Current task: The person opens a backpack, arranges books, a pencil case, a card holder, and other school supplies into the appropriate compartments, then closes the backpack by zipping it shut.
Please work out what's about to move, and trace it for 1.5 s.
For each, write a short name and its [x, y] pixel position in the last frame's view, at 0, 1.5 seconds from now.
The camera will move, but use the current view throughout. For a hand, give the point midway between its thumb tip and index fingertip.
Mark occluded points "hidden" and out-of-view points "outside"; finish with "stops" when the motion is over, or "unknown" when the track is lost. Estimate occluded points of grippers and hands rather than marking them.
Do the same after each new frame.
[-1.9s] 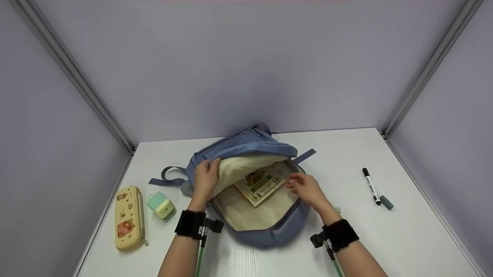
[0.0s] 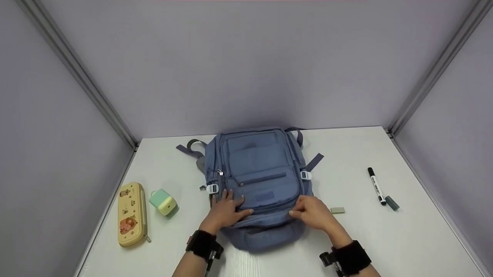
right hand: [289, 215] [304, 179]

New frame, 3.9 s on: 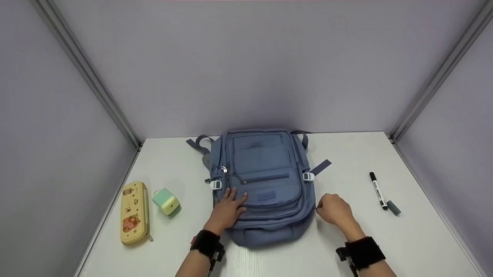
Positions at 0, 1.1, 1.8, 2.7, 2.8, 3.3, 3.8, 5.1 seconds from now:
left hand: [245, 202] [269, 213] [269, 207] [272, 200] [272, 200] [295, 219] [288, 224] [255, 228]
right hand: [318, 211] [311, 224] [301, 228] [299, 223] [299, 224] [294, 228] [301, 214] [301, 209]

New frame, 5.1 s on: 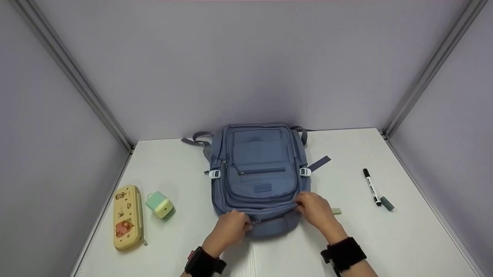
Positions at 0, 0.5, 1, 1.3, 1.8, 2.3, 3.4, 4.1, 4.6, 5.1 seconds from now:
left hand: [249, 229] [252, 224] [245, 223] [236, 224] [220, 221] [212, 215] [207, 203] [208, 193] [207, 183] [206, 181]
right hand: [295, 208] [263, 214] [265, 216] [264, 217] [266, 217] [267, 218] [254, 221] stops

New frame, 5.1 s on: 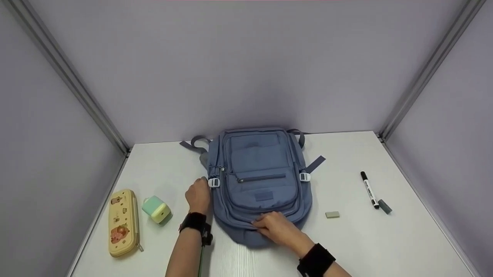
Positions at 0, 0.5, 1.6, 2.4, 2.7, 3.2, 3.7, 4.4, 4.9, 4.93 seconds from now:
left hand: [204, 185] [212, 181] [245, 213] [219, 174] [219, 172] [219, 176] [217, 178] [221, 192] [219, 202] [219, 203]
right hand: [253, 228] [255, 227] [273, 213] stops

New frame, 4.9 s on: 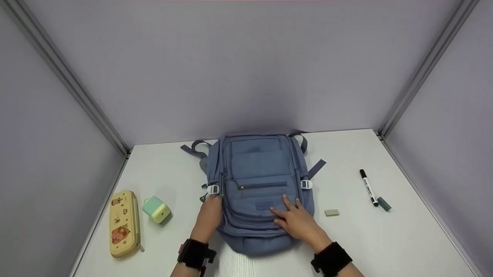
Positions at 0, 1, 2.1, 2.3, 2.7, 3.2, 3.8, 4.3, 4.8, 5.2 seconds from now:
left hand: [218, 203] [220, 209] [220, 207] [222, 208] [216, 199] [217, 201] [225, 218] [245, 222] [245, 216] [247, 214]
right hand: [272, 215] [262, 212] [260, 205] [260, 206] unknown

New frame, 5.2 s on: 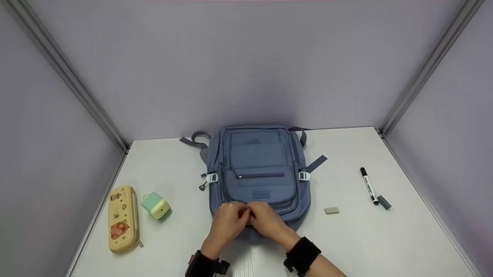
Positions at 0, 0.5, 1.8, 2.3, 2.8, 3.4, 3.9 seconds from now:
left hand: [247, 211] [240, 213] [244, 215] [266, 213] stops
right hand: [245, 215] [245, 215] [285, 213] [282, 208] [297, 209] [304, 194] [303, 184]

